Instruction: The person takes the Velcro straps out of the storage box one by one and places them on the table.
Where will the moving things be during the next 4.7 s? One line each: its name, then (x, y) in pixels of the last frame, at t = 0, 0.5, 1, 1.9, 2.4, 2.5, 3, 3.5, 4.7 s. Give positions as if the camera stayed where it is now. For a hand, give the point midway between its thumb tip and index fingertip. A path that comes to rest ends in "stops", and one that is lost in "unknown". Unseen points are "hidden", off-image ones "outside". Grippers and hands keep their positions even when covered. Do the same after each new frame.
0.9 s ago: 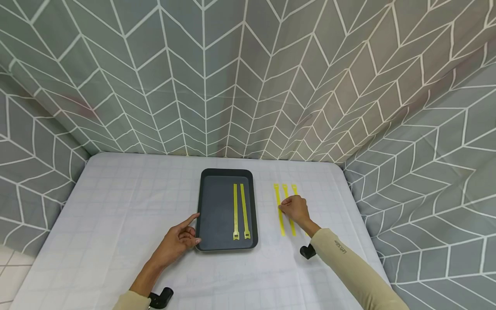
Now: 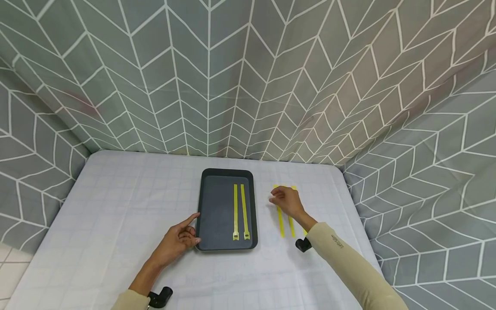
right hand: (270, 198) (259, 194) (249, 195) (232, 214) (231, 218) (231, 218) (232, 220) (231, 218) (226, 210)

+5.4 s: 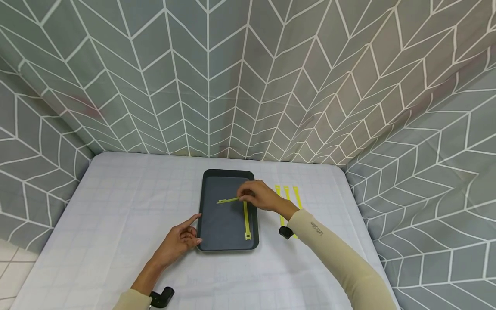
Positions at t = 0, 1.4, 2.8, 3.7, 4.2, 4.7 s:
yellow Velcro strap: (238, 199) (268, 200) (276, 210) (274, 212) (269, 207) (269, 207)
right hand: (237, 201) (266, 195) (272, 206) (271, 205) (268, 195) (257, 190)

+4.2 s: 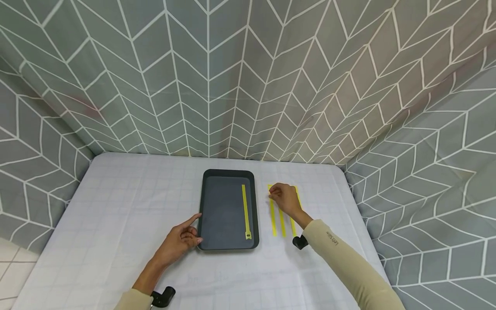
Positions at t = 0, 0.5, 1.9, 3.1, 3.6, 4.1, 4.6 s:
yellow Velcro strap: (246, 212) (246, 212) (246, 214) (239, 214) (231, 209) (228, 201) (236, 191)
right hand: (268, 195) (257, 190) (242, 217) (239, 217) (229, 211) (225, 204) (231, 187)

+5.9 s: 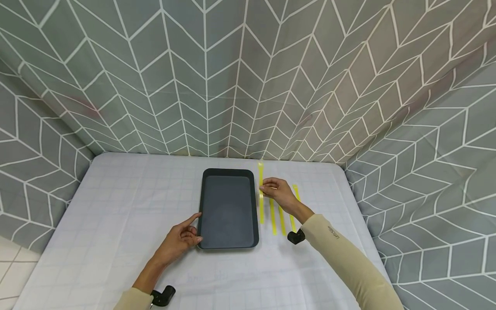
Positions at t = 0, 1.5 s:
yellow Velcro strap: (261, 193) (262, 209)
right hand: (259, 187) (260, 202)

